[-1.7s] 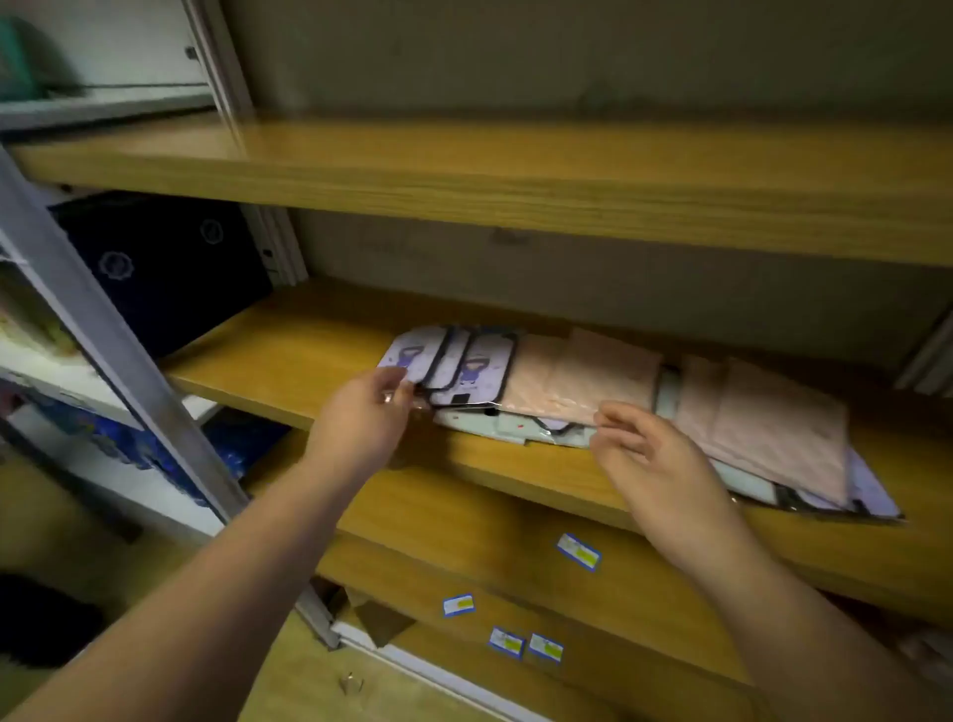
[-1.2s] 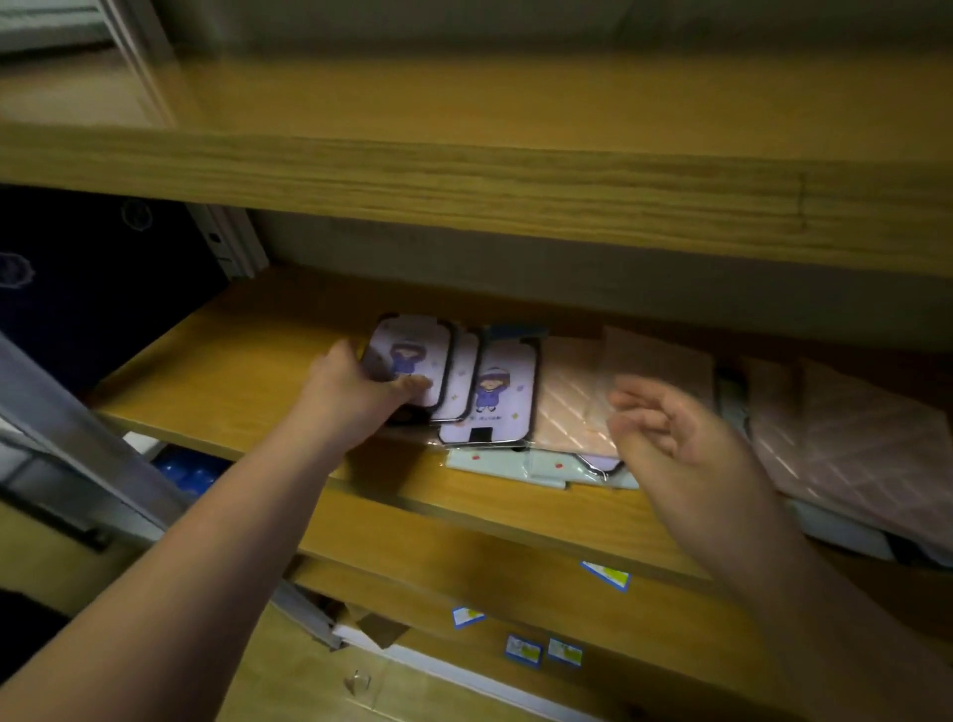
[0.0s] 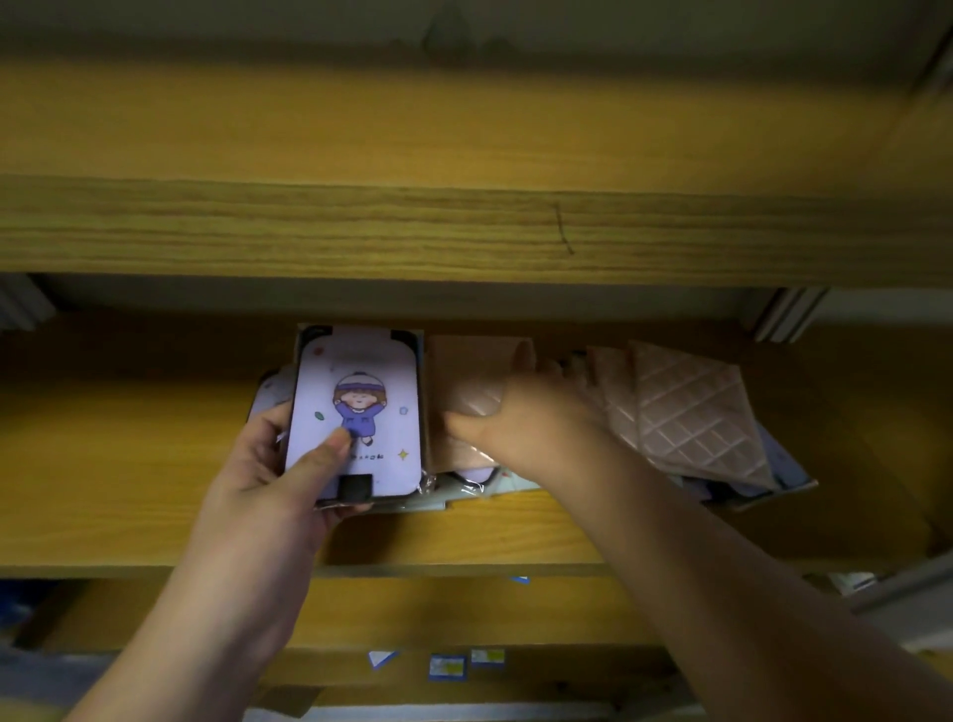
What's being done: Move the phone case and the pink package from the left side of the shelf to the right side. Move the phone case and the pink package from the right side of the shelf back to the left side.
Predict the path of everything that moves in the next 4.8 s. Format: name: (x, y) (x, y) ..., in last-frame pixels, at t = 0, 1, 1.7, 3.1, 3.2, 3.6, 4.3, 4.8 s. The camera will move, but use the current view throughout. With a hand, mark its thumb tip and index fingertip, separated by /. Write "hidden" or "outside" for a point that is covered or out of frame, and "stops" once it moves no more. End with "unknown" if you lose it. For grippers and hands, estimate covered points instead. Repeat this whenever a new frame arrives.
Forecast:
purple cartoon phone case: (357, 412) (570, 539) outside outside outside outside stops
pink quilted package: (481, 396) (942, 595) outside outside outside outside outside hidden
left hand: (344, 437)/(337, 399) (579, 611)/(575, 550) outside outside outside outside outside outside
right hand: (436, 415)/(524, 340) outside outside outside outside outside outside outside

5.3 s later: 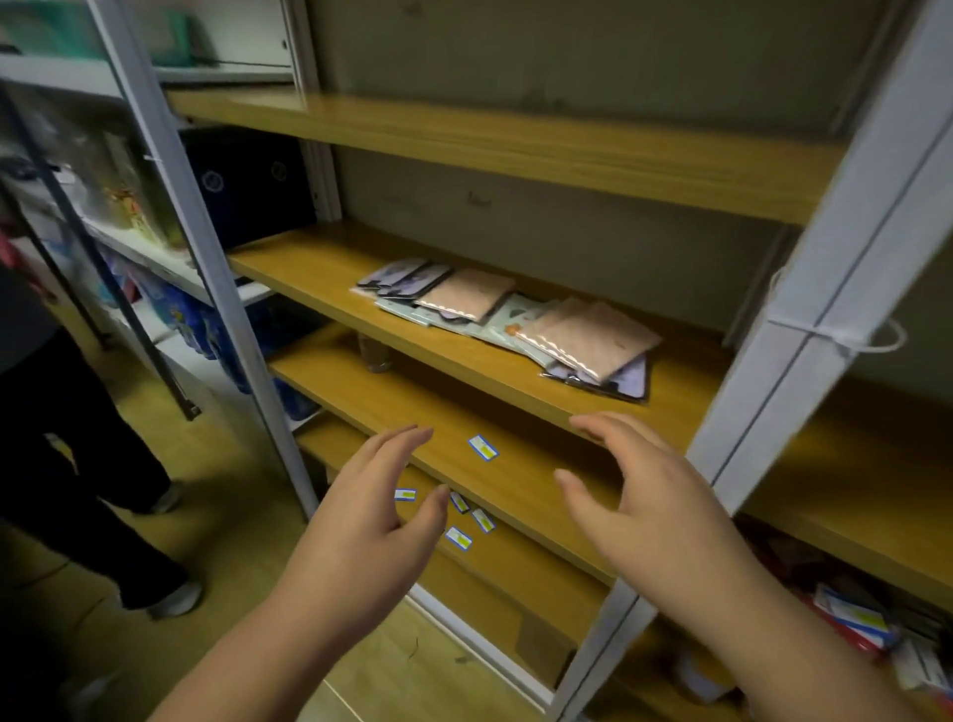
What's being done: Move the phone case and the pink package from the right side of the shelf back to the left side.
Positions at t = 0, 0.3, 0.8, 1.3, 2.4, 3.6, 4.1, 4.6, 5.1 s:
purple cartoon phone case: (390, 274) (390, 274) (390, 274) (400, 271) (466, 274) (480, 293) (487, 359) (761, 601) outside
pink quilted package: (599, 338) (599, 338) (599, 338) (599, 338) (596, 336) (600, 320) (585, 409) outside outside
left hand: (457, 486)/(439, 412) (432, 392)/(426, 338) (412, 314)/(419, 291) (401, 278)/(385, 271) (448, 272)/(461, 268) (459, 296)/(469, 281) (457, 369)/(481, 350) (759, 662)/(763, 584) outside
right hand: (555, 472)/(558, 407) (517, 373)/(527, 333) (472, 326)/(480, 301) (450, 309)/(464, 288) (578, 340)/(632, 365) (625, 341)/(626, 335) (621, 450)/(627, 428) outside outside

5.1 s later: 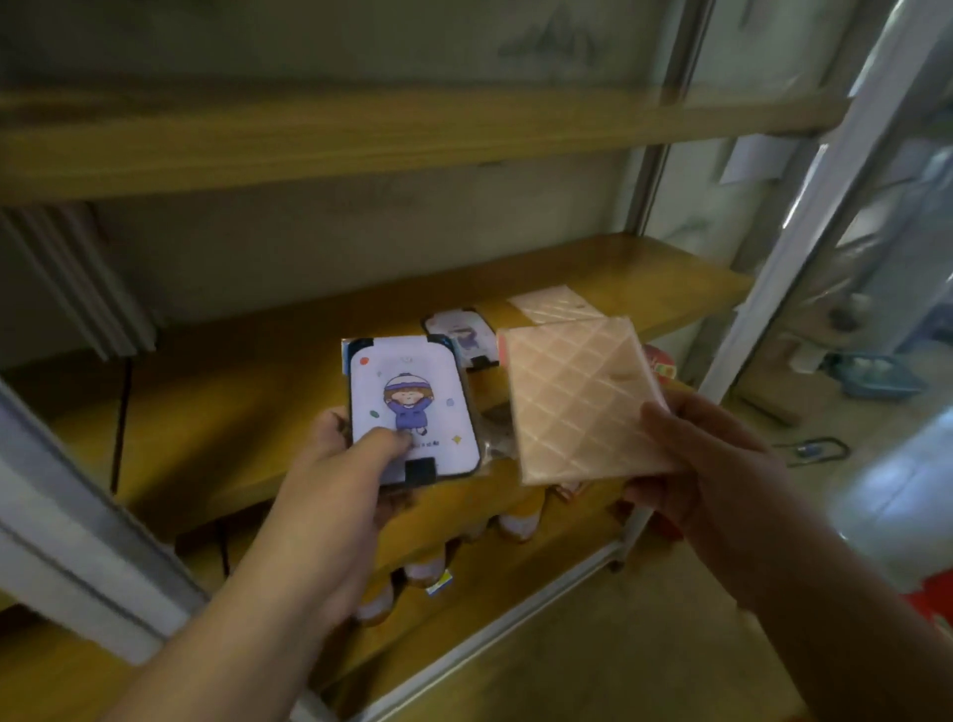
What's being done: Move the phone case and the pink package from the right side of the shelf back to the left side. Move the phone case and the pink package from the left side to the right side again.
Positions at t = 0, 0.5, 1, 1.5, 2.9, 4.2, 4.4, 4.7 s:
purple cartoon phone case: (410, 408) (468, 325) (474, 331) stops
pink quilted package: (587, 399) (603, 313) (599, 293) (578, 305) (562, 308) stops
left hand: (410, 432)/(393, 406) (474, 318)/(458, 293) (500, 341)/(487, 315) (546, 340)/(532, 308) (183, 645)/(73, 562) outside outside outside
right hand: (647, 416)/(619, 410) (645, 316)/(628, 316) (635, 290)/(622, 284) (602, 298)/(614, 301) (344, 482)/(307, 420) outside outside outside

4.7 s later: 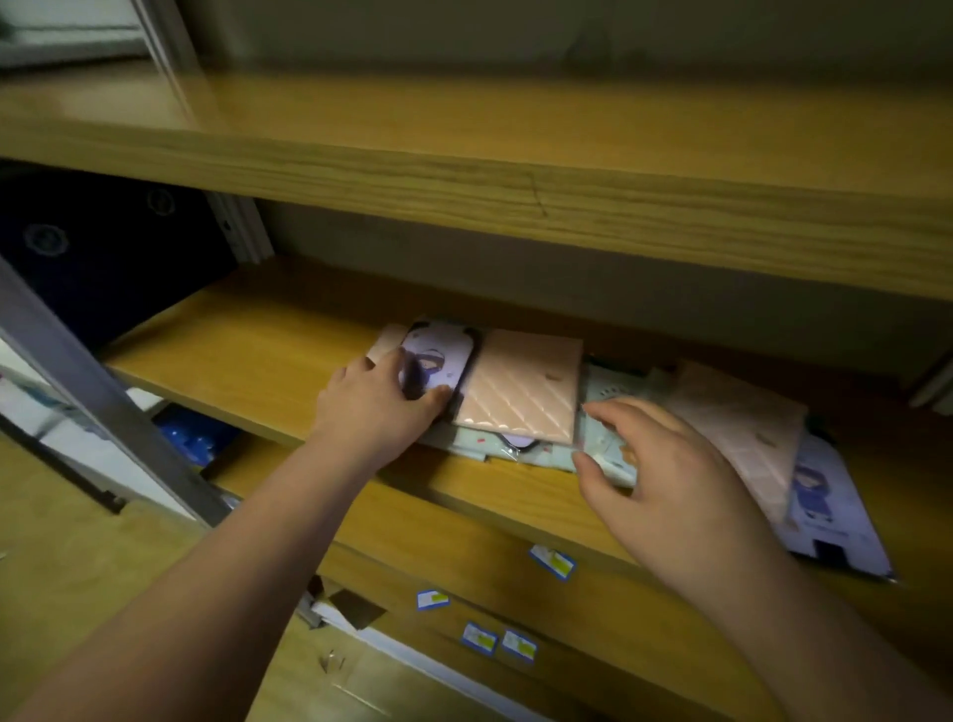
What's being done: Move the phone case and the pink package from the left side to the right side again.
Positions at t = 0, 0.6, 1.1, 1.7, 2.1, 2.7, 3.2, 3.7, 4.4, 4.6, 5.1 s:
purple cartoon phone case: (433, 363) (414, 369) (536, 382) (619, 407) (656, 469) outside hidden outside outside outside outside
pink quilted package: (740, 433) (740, 433) (748, 434) (840, 470) outside hidden hidden hidden hidden outside outside
left hand: (450, 385)/(411, 362) (393, 357)/(386, 340) (514, 378)/(513, 360) (604, 399)/(607, 386) (647, 473)/(646, 451) unknown
right hand: (579, 456)/(583, 406) (593, 444)/(607, 402) (742, 455)/(832, 453) (873, 474)/(875, 490) outside unknown

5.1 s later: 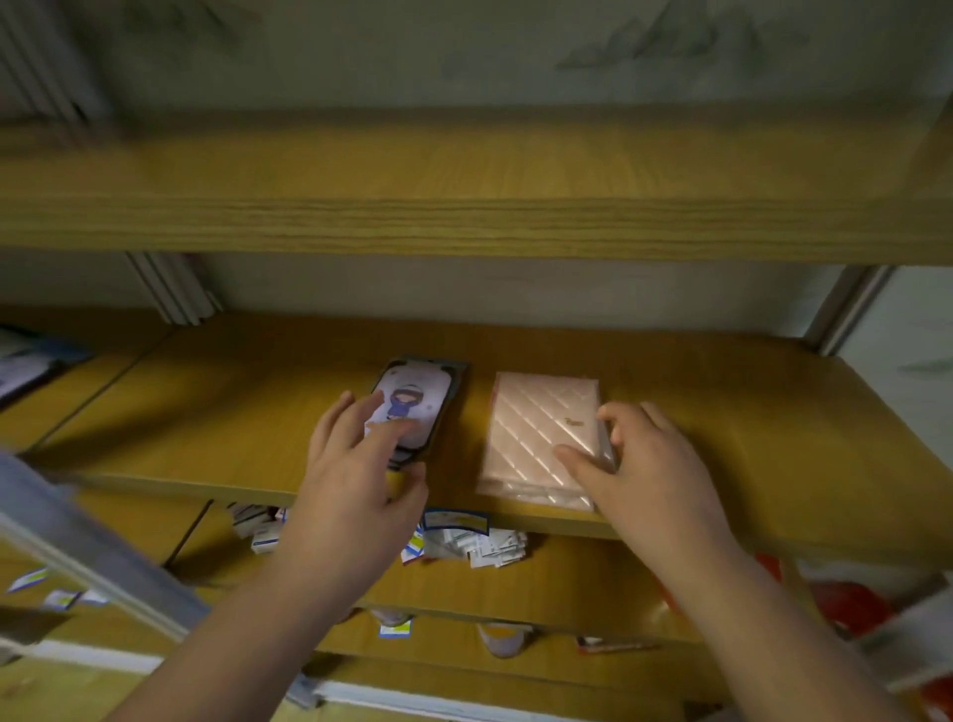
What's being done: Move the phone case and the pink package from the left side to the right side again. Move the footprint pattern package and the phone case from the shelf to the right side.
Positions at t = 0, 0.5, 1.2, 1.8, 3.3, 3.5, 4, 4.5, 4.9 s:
left hand: (417, 467)/(417, 422) (358, 475)/(321, 380) outside outside outside outside outside outside outside
right hand: (555, 448)/(586, 418) (452, 454)/(472, 408) outside outside outside outside outside/(15, 388) outside outside

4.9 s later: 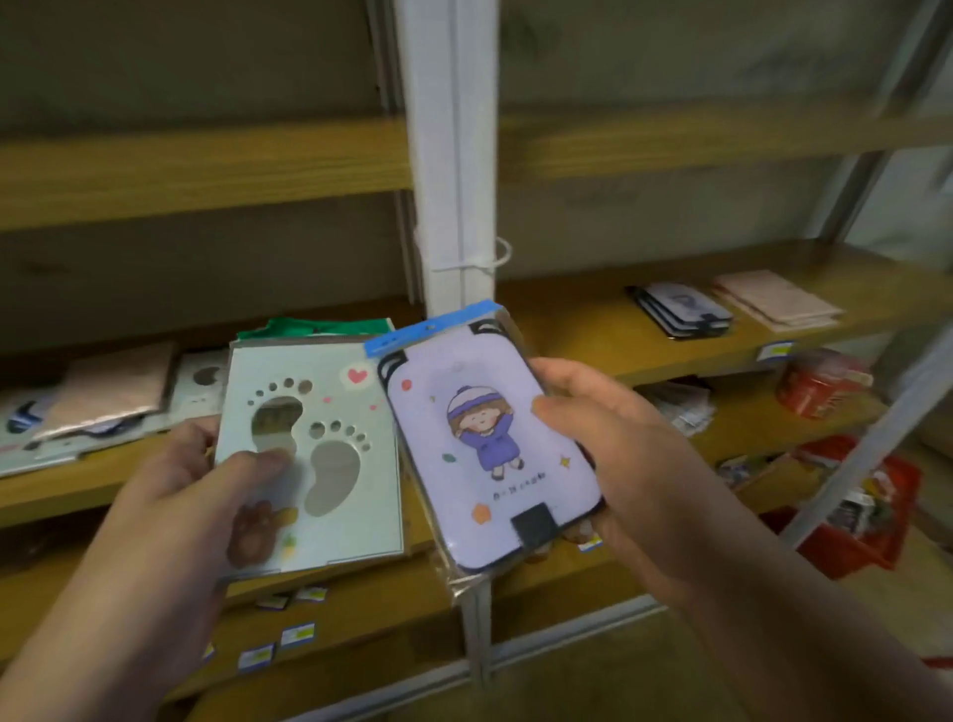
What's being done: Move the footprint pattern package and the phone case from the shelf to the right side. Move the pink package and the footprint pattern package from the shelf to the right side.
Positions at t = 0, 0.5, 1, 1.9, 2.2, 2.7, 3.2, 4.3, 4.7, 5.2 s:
green footprint pattern package: (313, 450) (619, 429) (661, 323) (693, 305) (785, 289) (859, 273) (884, 274) hidden hidden hidden
purple cartoon phone case: (485, 441) (790, 427) (806, 328) (694, 296) (694, 296) (694, 296) (694, 296) (694, 296) hidden hidden
left hand: (285, 460)/(284, 432) (612, 429)/(600, 405) (661, 315)/(643, 303) (687, 299)/(684, 289) (786, 287)/(773, 273) (867, 266)/(851, 259) (881, 271)/(870, 258) (614, 402)/(560, 367) (401, 538)/(337, 505) (195, 492)/(138, 459)
right hand: (531, 399)/(512, 373) (860, 425)/(812, 409) (837, 328)/(826, 320) (751, 279)/(746, 270) (880, 277)/(872, 253) outside (937, 278)/(927, 250) (661, 360)/(638, 321) (464, 456)/(429, 407) (257, 434)/(238, 385)

